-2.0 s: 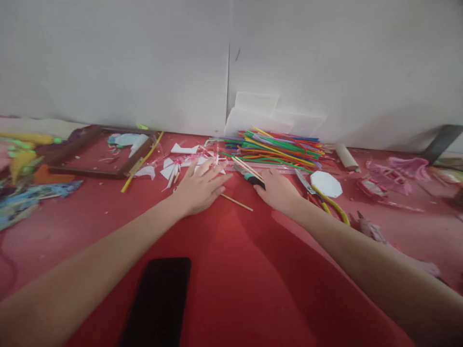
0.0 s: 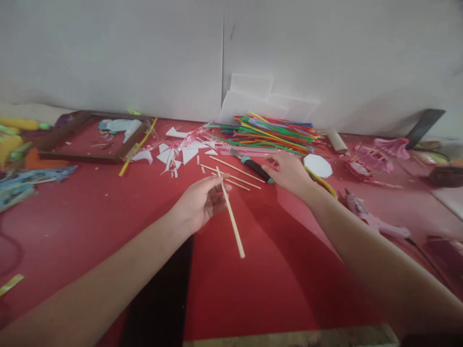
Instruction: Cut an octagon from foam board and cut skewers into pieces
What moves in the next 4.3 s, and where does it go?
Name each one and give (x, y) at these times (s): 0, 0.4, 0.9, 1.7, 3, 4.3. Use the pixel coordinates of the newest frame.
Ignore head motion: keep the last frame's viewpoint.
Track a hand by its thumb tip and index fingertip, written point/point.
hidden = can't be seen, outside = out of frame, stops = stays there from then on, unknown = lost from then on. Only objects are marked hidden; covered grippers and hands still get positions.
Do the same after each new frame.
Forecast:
thick wooden skewer: (231, 213) (205, 239) (216, 230) (221, 223) (215, 204) (255, 213)
scissors with red and yellow handles: (317, 179) (307, 179) (287, 186) (277, 201) (281, 208) (317, 192)
left hand: (221, 179)/(226, 176) (228, 196)/(237, 194) (231, 197)/(230, 203) (232, 196)/(230, 194) (225, 191)/(226, 184) (248, 217)/(243, 216)
right hand: (268, 165)/(267, 161) (305, 185)/(312, 182) (290, 201)/(292, 191) (281, 216)/(283, 206) (281, 221)/(289, 219) (295, 208)/(302, 218)

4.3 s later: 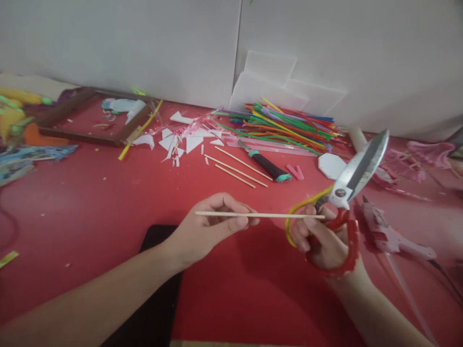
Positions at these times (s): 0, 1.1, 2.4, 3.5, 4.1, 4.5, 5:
thick wooden skewer: (259, 215) (263, 250) (234, 253) (238, 194) (240, 198) stops
scissors with red and yellow handles: (339, 200) (312, 203) (297, 204) (292, 228) (290, 233) stops
left hand: (251, 221)/(245, 218) (185, 244)/(187, 218) (260, 220)/(256, 227) (244, 195)/(236, 196) (246, 199)/(235, 204) (246, 201)/(236, 207) (242, 199)/(233, 207)
right hand: (306, 215)/(312, 226) (292, 216)/(295, 228) (290, 223)/(284, 231) (276, 240)/(308, 248) (273, 246)/(308, 252) (275, 244)/(306, 251) (274, 249)/(305, 254)

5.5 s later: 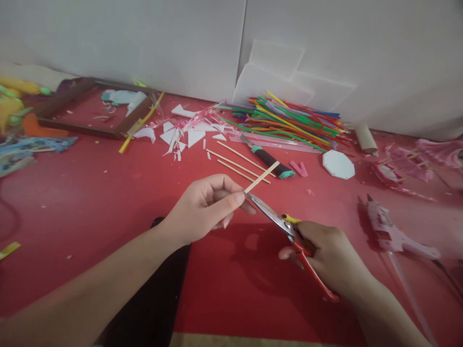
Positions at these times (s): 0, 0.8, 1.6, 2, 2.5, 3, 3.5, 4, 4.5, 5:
thick wooden skewer: (241, 197) (265, 213) (265, 214) (266, 214) (271, 223) (271, 224) (270, 222) (269, 227) (268, 226) (269, 222)
left hand: (246, 194)/(238, 202) (252, 219)/(257, 218) (258, 224)/(259, 223) (253, 217)/(256, 225) (252, 224)/(264, 231) (251, 226)/(264, 235) (250, 224)/(268, 229) (250, 226)/(269, 231) (252, 229)/(262, 230) (250, 225)/(261, 230)
right hand: (276, 245)/(303, 252) (273, 241)/(301, 245) (293, 248)/(297, 252) (283, 237)/(290, 238) (284, 241)/(290, 239) (289, 251)/(296, 249) (284, 241)/(293, 243) (286, 247)/(289, 242) (286, 244)/(293, 245) (282, 240)/(289, 238)

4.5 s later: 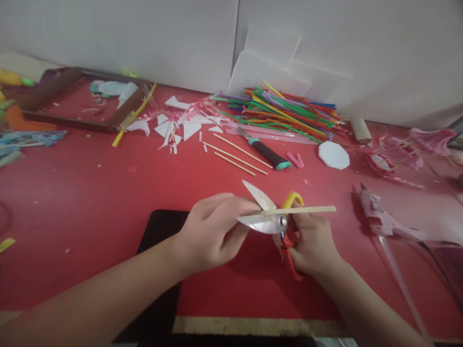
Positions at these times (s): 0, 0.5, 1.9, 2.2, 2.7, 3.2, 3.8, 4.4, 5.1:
thick wooden skewer: (265, 212) (266, 209) (265, 216) (264, 214) (266, 215) (266, 216) stops
left hand: (249, 216)/(259, 217) (247, 212)/(258, 217) (245, 217)/(260, 225) (248, 217)/(264, 228) stops
right hand: (283, 231)/(290, 232) (278, 228)/(285, 226) (282, 234)/(284, 229) (280, 230)/(285, 224) (273, 231)/(278, 220) (263, 234)/(278, 220) (284, 237)/(283, 229) (273, 233)/(278, 217) (279, 235)/(281, 229)

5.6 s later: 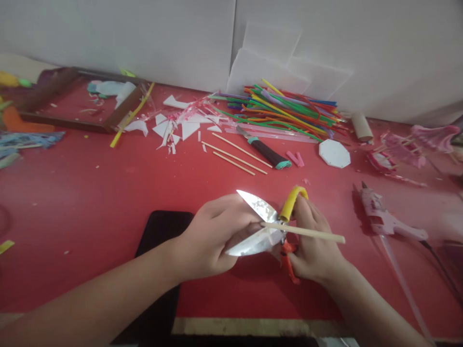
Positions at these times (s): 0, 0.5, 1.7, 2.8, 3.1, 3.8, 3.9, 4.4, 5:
thick wooden skewer: (265, 225) (264, 223) (266, 221) (261, 213) (261, 217) (234, 193) (234, 197) (248, 212) (248, 212)
scissors with red and yellow handles: (281, 232) (280, 231) (281, 229) (279, 222) (278, 226) (299, 183) (300, 181) (306, 186) (306, 186)
left hand: (244, 227)/(261, 236) (248, 221)/(259, 232) (251, 221)/(254, 234) (243, 218)/(257, 224) (250, 219)/(258, 226) (241, 196)/(243, 197) (242, 199)/(245, 199) (246, 214)/(251, 216) (250, 215)/(249, 217)
right hand: (270, 234)/(283, 226) (274, 235)/(286, 227) (273, 234)/(280, 222) (272, 231)/(275, 216) (265, 233)/(275, 214) (298, 196)/(305, 192) (301, 196)/(306, 188) (272, 220)/(265, 219) (270, 219)/(262, 218)

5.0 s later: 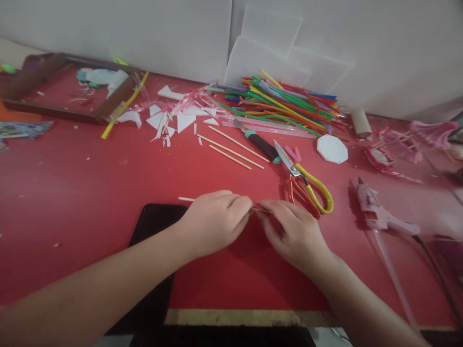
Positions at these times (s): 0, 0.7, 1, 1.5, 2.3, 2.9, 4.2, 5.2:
thick wooden skewer: (242, 206) (244, 209) (244, 211) (243, 212) (243, 212) (240, 218) (235, 217) (247, 251)
left hand: (244, 209)/(244, 211) (250, 213)/(252, 215) (248, 215)/(251, 216) (247, 216)/(251, 216) (243, 217)/(243, 223) (242, 218)/(243, 224) (248, 192)/(248, 187) (261, 219)/(254, 204)
right hand: (265, 213)/(257, 212) (268, 217)/(260, 223) (268, 220)/(262, 228) (269, 222)/(262, 228) (270, 226)/(260, 229) (269, 228)/(257, 233) (270, 206)/(263, 190) (262, 215)/(267, 188)

